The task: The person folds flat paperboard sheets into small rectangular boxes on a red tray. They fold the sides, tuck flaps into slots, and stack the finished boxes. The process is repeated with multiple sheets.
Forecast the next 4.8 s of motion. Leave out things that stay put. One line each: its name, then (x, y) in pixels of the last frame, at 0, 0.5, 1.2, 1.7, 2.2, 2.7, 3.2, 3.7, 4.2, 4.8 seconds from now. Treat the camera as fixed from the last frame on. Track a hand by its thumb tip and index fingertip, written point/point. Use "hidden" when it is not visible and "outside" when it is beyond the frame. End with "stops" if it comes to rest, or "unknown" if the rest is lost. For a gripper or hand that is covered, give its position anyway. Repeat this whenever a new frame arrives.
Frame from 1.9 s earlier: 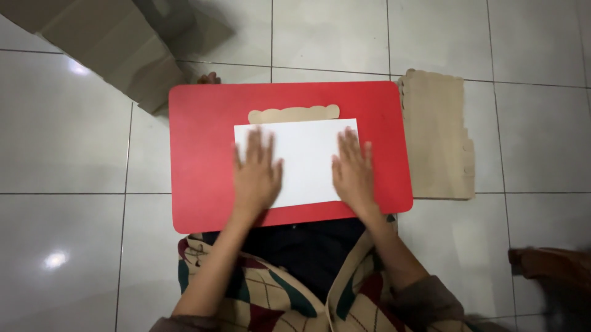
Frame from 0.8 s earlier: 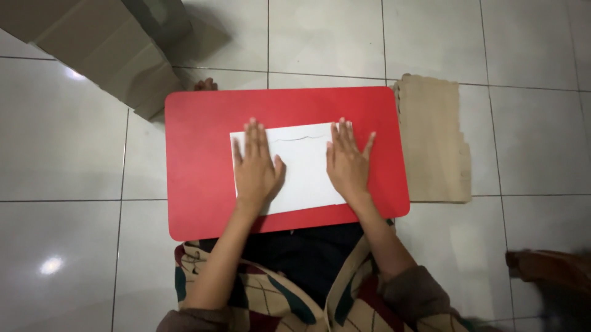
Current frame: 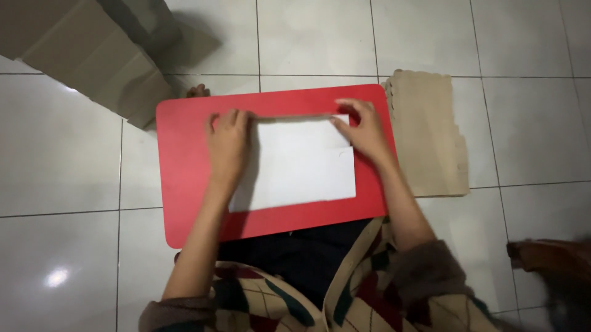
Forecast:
white and brown paperboard box sheet: (294, 162) (288, 138) (265, 159) (265, 156) (265, 154) (265, 154) (262, 154) (275, 150) (274, 153) (250, 154)
left hand: (246, 121)/(250, 117) (235, 105)/(240, 97) (336, 178)/(322, 168) (302, 162)/(302, 162) (307, 169)/(308, 161) (308, 170)/(310, 159) (312, 181)/(313, 161) (288, 211)/(279, 173) (248, 234)/(250, 218) (274, 192)/(283, 190)
right hand: (333, 125)/(336, 102) (357, 109)/(360, 101) (326, 183)/(331, 177) (326, 169)/(330, 170) (314, 170)/(320, 173) (315, 169)/(319, 171) (310, 166)/(319, 162) (352, 137)/(374, 116) (334, 168)/(363, 140) (290, 181)/(322, 172)

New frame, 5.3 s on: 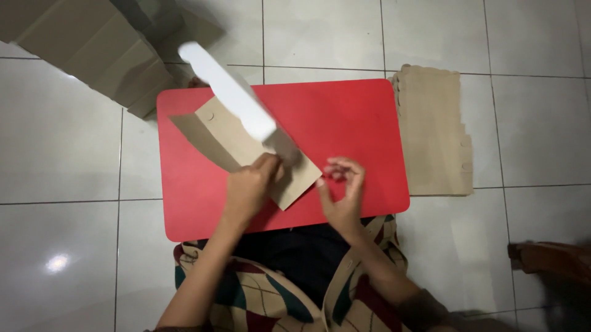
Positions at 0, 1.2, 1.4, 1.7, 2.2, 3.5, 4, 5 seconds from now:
white and brown paperboard box sheet: (251, 138) (254, 126) (251, 124) (251, 129) (250, 130) (245, 117) (270, 107) (249, 133)
left hand: (281, 168)/(276, 166) (282, 144)/(275, 146) (282, 146)/(283, 151) (282, 149)/(277, 153) (278, 145)/(278, 154) (305, 136)/(276, 128) (303, 178)/(297, 159) (285, 145)/(278, 136)
right hand: (319, 179)/(340, 164) (301, 155)/(312, 160) (298, 151)/(307, 155) (297, 148)/(303, 152) (289, 145)/(296, 143) (284, 171)/(318, 113) (297, 152)/(349, 106) (302, 152)/(302, 147)

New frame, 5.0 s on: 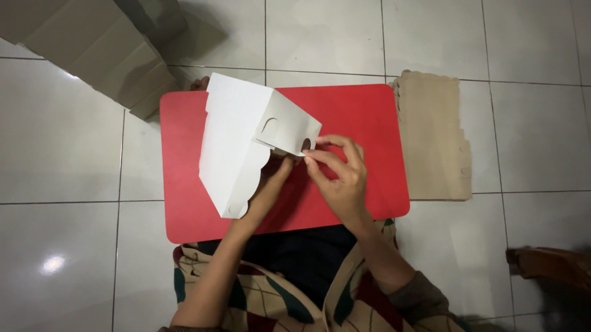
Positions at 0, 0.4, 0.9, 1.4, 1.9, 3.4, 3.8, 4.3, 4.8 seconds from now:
white and brown paperboard box sheet: (254, 138) (254, 138) (251, 132) (308, 149) (305, 174) (297, 170) (292, 179) (287, 176) (283, 167)
left hand: (290, 151)/(282, 141) (305, 169)/(296, 145) (289, 164)/(287, 147) (286, 173)/(294, 165) (284, 170)/(283, 144) (325, 202)/(324, 194) (313, 188)/(308, 176) (276, 153)/(270, 140) (297, 158)/(291, 147)
right hand: (306, 158)/(306, 153) (301, 161)/(302, 157) (319, 165)/(311, 156) (385, 167)/(355, 125) (358, 154)/(339, 131) (353, 153)/(334, 142) (344, 163)/(334, 151) (329, 172)/(322, 141) (314, 168)/(318, 164)

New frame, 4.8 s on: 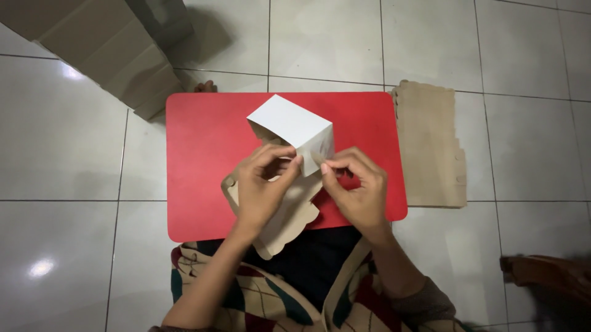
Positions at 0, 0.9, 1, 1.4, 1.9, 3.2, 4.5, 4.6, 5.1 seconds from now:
white and brown paperboard box sheet: (288, 166) (287, 166) (289, 167) (280, 172) (274, 166) (276, 161) (299, 143) (297, 141) (301, 136)
left hand: (302, 158)/(296, 147) (297, 157)/(291, 145) (301, 159)/(295, 145) (311, 203)/(309, 189) (306, 184)/(304, 184) (304, 185)/(306, 178) (289, 207)/(283, 206) (286, 202)/(280, 204) (299, 193)/(305, 183)
right hand: (318, 167)/(322, 164) (301, 173)/(324, 145) (305, 174)/(346, 122) (301, 176)/(336, 125) (300, 183)/(320, 154) (305, 177)/(310, 172) (304, 203)/(307, 200) (305, 203)/(309, 202) (308, 196)/(311, 194)

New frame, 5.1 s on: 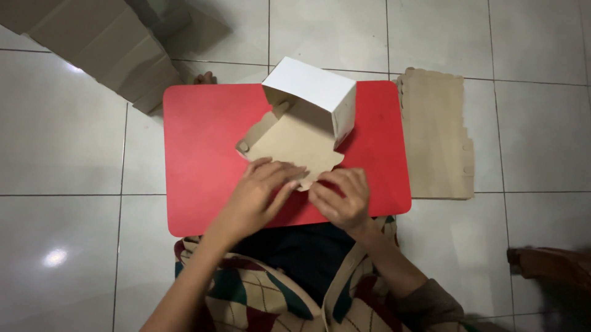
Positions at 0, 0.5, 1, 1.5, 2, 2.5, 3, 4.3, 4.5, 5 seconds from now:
white and brown paperboard box sheet: (300, 127) (302, 124) (303, 120) (299, 119) (301, 116) (298, 119) (303, 147) (300, 158) (303, 159) (309, 149)
left hand: (298, 186)/(304, 175) (294, 182)/(302, 161) (299, 178)/(305, 146) (299, 178)/(303, 149) (299, 175)/(307, 163) (305, 178)/(304, 162) (309, 106)/(303, 102) (269, 211)/(269, 160) (299, 207)/(294, 152) (334, 188)/(346, 145)
right hand: (308, 189)/(311, 187) (315, 181)/(316, 180) (314, 172)/(314, 172) (315, 169)/(313, 169) (313, 168)/(314, 172) (319, 159)/(322, 149) (310, 186)/(350, 111) (332, 197)/(349, 155) (327, 197)/(357, 160) (339, 186)/(351, 159)

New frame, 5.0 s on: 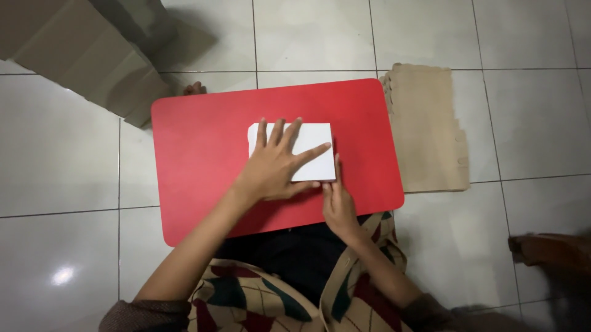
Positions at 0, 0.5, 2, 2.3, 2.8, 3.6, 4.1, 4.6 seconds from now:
white and brown paperboard box sheet: (293, 152) (291, 152) outside outside outside hidden hidden hidden
flat brown paperboard sheet: (428, 129) (428, 129) (428, 129) (428, 129) (428, 129) (428, 129) (428, 129) (172, 18)
left hand: (320, 189)/(329, 145) (327, 185)/(330, 145) outside outside (23, 51)/outside (249, 47)/(239, 31) (254, 87)/(235, 73) (218, 53)/(217, 57)
right hand: (327, 186)/(337, 158) (327, 175)/(330, 155) outside outside outside (245, 50)/(251, 24) (247, 43)/(260, 25) (273, 31)/(287, 11)

